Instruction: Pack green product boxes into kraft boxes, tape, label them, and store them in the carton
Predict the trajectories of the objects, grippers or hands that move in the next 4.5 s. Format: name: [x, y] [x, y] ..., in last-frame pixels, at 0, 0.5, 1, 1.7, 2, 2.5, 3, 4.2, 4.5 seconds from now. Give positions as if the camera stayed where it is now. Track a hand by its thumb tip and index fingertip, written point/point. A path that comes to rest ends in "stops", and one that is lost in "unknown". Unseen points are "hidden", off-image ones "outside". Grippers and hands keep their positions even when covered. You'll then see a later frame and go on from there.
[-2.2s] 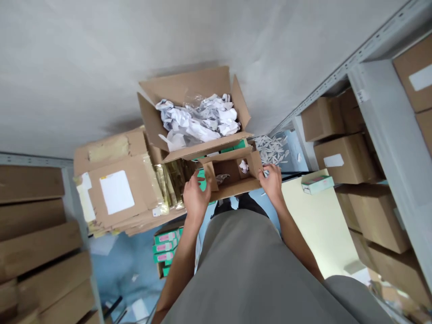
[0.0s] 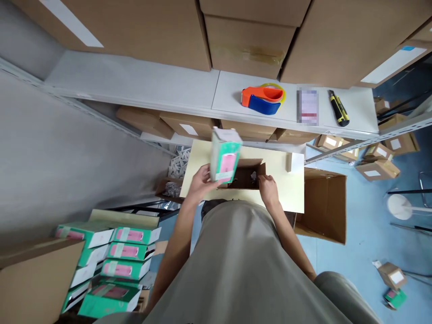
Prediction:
small kraft box: [246, 175] [239, 178] [239, 178] [223, 176] [217, 181] [53, 284] outside [60, 299] [63, 290]
green product box: [225, 156] [242, 177] [228, 175] [226, 173] [224, 175] [118, 236] outside outside outside
left hand: [223, 182]/[215, 166] [226, 188]/[228, 173] [211, 186]/[216, 173] [209, 181]/[200, 169] [203, 181]/[203, 185] [107, 256]/[111, 260] outside unknown
right hand: [263, 180]/[256, 180] [257, 184]/[260, 166] [244, 180]/[239, 164] [252, 171]/[254, 161] [251, 172]/[252, 178] [161, 199]/[170, 204] [90, 252]/[104, 248] [48, 269]/[71, 254] [48, 273]/[60, 260]

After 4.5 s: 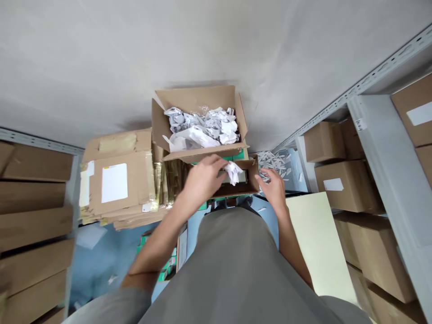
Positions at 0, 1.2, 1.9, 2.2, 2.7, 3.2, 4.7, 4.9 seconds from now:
small kraft box: [238, 179] [232, 178] [232, 179] [231, 181] [284, 207] [336, 262] [328, 264] [327, 263]
green product box: [239, 177] [239, 177] [239, 177] [224, 176] [323, 224] [416, 319] hidden hidden
crumpled white paper wad: [234, 172] [243, 175] [243, 175] [243, 174] [294, 208] [345, 274] hidden hidden
crumpled white paper wad: [175, 117] [180, 103] [216, 175] [218, 175] [278, 195] [343, 252] hidden hidden
left hand: [221, 170]/[227, 165] [188, 108]/[182, 96] [209, 179]/[212, 166] [203, 185]/[202, 188] [263, 194]/[260, 196] [330, 240]/[326, 240] [324, 249]/[336, 245] [328, 246]/[329, 244]
right hand: [258, 175]/[258, 171] [256, 176]/[255, 175] [253, 179]/[255, 180] [258, 182]/[257, 186] [309, 228]/[306, 233] [351, 298]/[345, 296] [340, 287]/[338, 282] [342, 290]/[335, 282]

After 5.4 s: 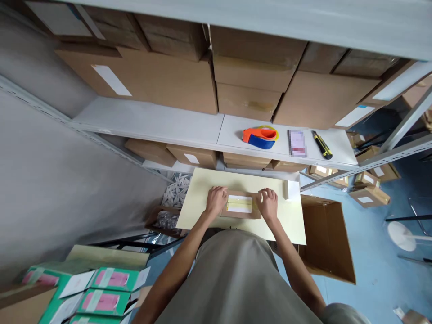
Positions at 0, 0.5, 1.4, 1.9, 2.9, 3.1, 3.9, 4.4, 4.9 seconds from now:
orange and blue tape dispenser: [261, 137] [260, 136] [239, 199] [233, 207] [236, 213] [246, 214] [247, 201] [251, 202] [293, 206]
left hand: [224, 193]/[229, 191] [250, 153]/[250, 149] [234, 216]/[235, 212] [219, 192]/[222, 191] [228, 202]/[228, 205] [217, 200]/[218, 204] [221, 198]/[221, 201] [233, 197]/[234, 189] [236, 198]/[233, 189]
right hand: [260, 195]/[257, 191] [259, 145]/[262, 135] [237, 206]/[236, 204] [233, 215]/[232, 214] [237, 219]/[245, 219] [245, 218]/[256, 220] [244, 207]/[255, 208] [247, 209]/[255, 209] [284, 212]/[299, 213]

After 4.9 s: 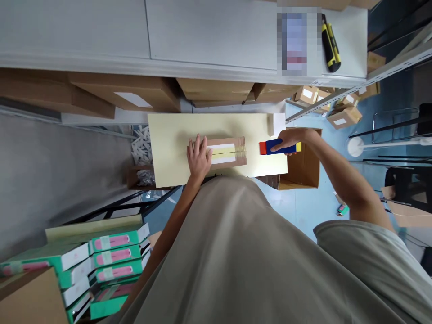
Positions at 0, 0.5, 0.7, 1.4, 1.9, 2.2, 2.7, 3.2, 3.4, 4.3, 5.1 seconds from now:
small kraft box: [223, 153] [225, 153] [225, 155] [223, 153] [222, 156] [213, 150] stops
orange and blue tape dispenser: [279, 147] [271, 147] [263, 148] [263, 153] [263, 153] [263, 153] [260, 152] [264, 187] [267, 193] [264, 194] [259, 160]
left hand: [213, 148]/[207, 137] [212, 149]/[205, 137] [212, 149]/[205, 137] [215, 154]/[200, 156] [204, 163]/[201, 161] [197, 165]/[190, 159] [234, 177]/[230, 171] [259, 188]/[257, 186] [247, 185]/[247, 182] [252, 188]/[250, 187] [224, 165]/[222, 166]
right hand: [269, 154]/[284, 152] [258, 151]/[264, 148] [256, 151]/[262, 148] [230, 149]/[241, 149] unknown

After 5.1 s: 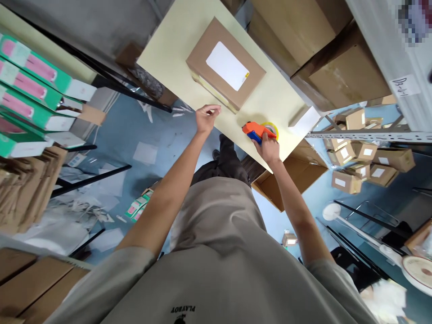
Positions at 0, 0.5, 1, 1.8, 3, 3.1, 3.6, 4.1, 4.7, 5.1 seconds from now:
small kraft box: [226, 66] [226, 66] [227, 50] [231, 57] [220, 75] [220, 76] [213, 73] stops
orange and blue tape dispenser: [260, 132] [258, 128] [247, 126] [278, 118] [230, 137] [242, 142] [252, 116] [236, 116] [260, 107] [281, 101]
left hand: [222, 107]/[220, 109] [224, 92]/[219, 90] [237, 86]/[222, 69] [227, 91]/[214, 70] [245, 92]/[240, 57] [244, 93]/[239, 57] [235, 99]/[239, 64] [231, 106]/[239, 96] [235, 109]/[239, 96] [231, 106]/[239, 97]
right hand: [252, 139]/[262, 135] [249, 134]/[258, 133] [237, 134]/[243, 132] [270, 121]/[272, 127] [223, 145]/[226, 139] [232, 148]/[238, 144] [242, 121]/[247, 120] [230, 129]/[232, 123] [249, 112]/[256, 112] [270, 99]/[274, 109]

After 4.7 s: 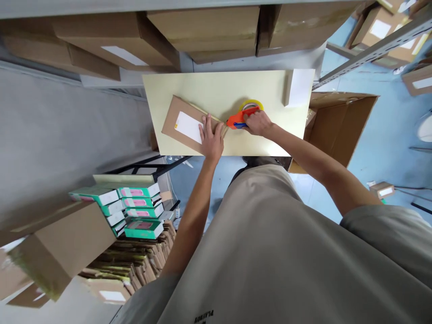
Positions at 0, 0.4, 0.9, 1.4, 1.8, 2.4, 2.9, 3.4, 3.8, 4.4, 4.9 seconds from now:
small kraft box: [193, 126] [194, 126] [186, 131] [186, 131] [187, 127] [194, 126] [197, 126] [226, 117] [244, 126] [244, 133] [239, 111]
orange and blue tape dispenser: [244, 116] [258, 95] [235, 99] hidden outside stops
left hand: [227, 135]/[222, 123] [223, 135]/[223, 124] [232, 121]/[230, 103] outside [213, 120]/[204, 104] [212, 136]/[210, 123] [173, 91]/[167, 94] [198, 126]/[202, 132] [227, 134]/[226, 136] [232, 142]/[230, 132] [226, 132]/[216, 119]
right hand: [239, 126]/[246, 117] [248, 103]/[259, 103] [233, 110]/[243, 105] outside [204, 49]/[200, 2] [213, 145]/[208, 141] [225, 121]/[220, 127] [261, 108]/[252, 114] [268, 115]/[271, 121] [263, 127]/[260, 127] [260, 135]/[260, 111]

